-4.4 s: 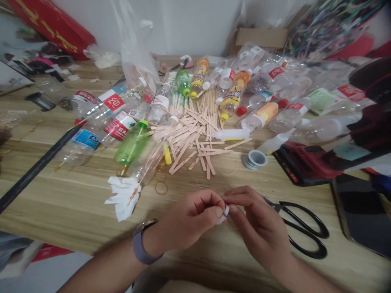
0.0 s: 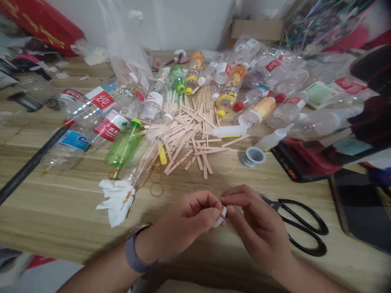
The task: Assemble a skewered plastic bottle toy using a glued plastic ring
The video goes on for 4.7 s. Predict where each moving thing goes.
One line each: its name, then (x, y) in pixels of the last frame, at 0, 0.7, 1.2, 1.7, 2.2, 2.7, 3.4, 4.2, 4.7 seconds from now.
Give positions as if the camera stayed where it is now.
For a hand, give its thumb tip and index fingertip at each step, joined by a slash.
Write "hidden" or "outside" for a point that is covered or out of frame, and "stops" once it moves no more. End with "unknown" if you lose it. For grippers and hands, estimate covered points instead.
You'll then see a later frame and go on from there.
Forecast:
white plastic ring: (222, 215) (222, 217) (222, 219) (230, 189) (228, 188) (228, 190) (227, 193) stops
clear unlabeled bottle with skewer: (145, 156) (145, 156) (145, 156) (145, 156) (145, 155) (184, 182) (184, 194) (174, 172) (173, 171)
left hand: (224, 212)/(218, 221) (224, 213)/(219, 221) (227, 214)/(216, 219) (166, 154)/(164, 146) (160, 139)/(156, 142) (193, 160)/(198, 160) (184, 159)/(211, 177) (163, 147)/(175, 151) (162, 146)/(169, 152)
right hand: (224, 205)/(217, 207) (225, 208)/(219, 209) (228, 207)/(222, 211) (234, 181)/(233, 185) (236, 181)/(235, 187) (218, 197)/(210, 171) (201, 206)/(186, 195) (216, 216)/(207, 210) (207, 248)/(198, 263)

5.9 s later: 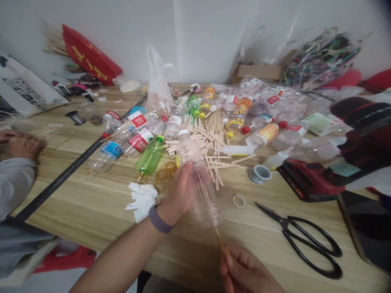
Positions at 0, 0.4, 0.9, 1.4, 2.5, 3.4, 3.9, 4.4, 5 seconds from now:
clear unlabeled bottle with skewer: (197, 181) (198, 181) (199, 182) (201, 184) (202, 186) (203, 183) (211, 187) (211, 184) (193, 166)
left hand: (192, 159)/(194, 165) (192, 159)/(194, 165) (194, 160)/(197, 167) (194, 160)/(199, 168) (196, 162)/(204, 170) (195, 161)/(205, 165) (205, 168)/(217, 174) (204, 174)/(217, 174) (187, 156)/(197, 160)
right hand: (220, 253)/(221, 273) (223, 248)/(215, 272) (223, 249)/(216, 275) (223, 256)/(222, 281) (230, 276)/(222, 276) (225, 267)/(224, 278) (223, 265)/(226, 268) (223, 260)/(231, 262) (207, 210)/(207, 231)

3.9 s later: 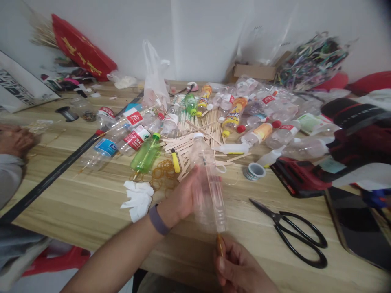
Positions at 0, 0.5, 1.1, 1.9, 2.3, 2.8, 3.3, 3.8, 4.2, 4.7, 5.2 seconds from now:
white plastic ring: (221, 168) hidden hidden (217, 162) (232, 174) (316, 186) (237, 183) (225, 176) (244, 180) (316, 196) (232, 175)
clear unlabeled bottle with skewer: (207, 184) (207, 181) (190, 164) (195, 176) (186, 171) (165, 165) (183, 175) (187, 179) (181, 177) (160, 169) (186, 179)
left hand: (201, 165)/(212, 171) (200, 171)/(213, 171) (183, 154)/(194, 158) (194, 160)/(208, 174) (184, 157)/(199, 171) (161, 153)/(178, 163) (178, 157)/(194, 173) (184, 161)/(199, 181) (175, 159)/(192, 175) (157, 156)/(173, 166) (182, 160)/(196, 181)
right hand: (218, 259)/(221, 262) (218, 254)/(226, 256) (203, 206)/(202, 227) (219, 161)/(216, 165) (236, 169)/(243, 188) (322, 174)/(334, 204) (243, 175)/(247, 203) (230, 172)/(231, 197) (252, 172)/(253, 195) (323, 182)/(332, 215) (238, 167)/(239, 194)

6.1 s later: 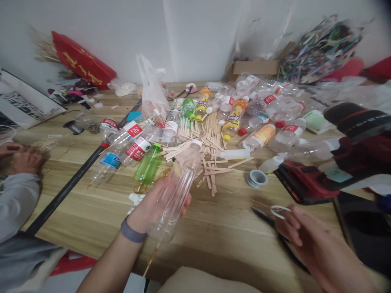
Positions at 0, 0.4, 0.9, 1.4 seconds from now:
white plastic ring: (280, 212) (237, 210) (304, 217) (352, 223)
clear unlabeled bottle with skewer: (176, 192) (185, 194) (164, 187) (152, 183)
left hand: (172, 177)/(188, 190) (178, 180)/(194, 196) (161, 173)/(175, 180) (148, 170)/(165, 175)
right hand: (289, 204)/(295, 232) (244, 203)/(248, 230) (308, 207)/(322, 237) (359, 209)/(373, 246)

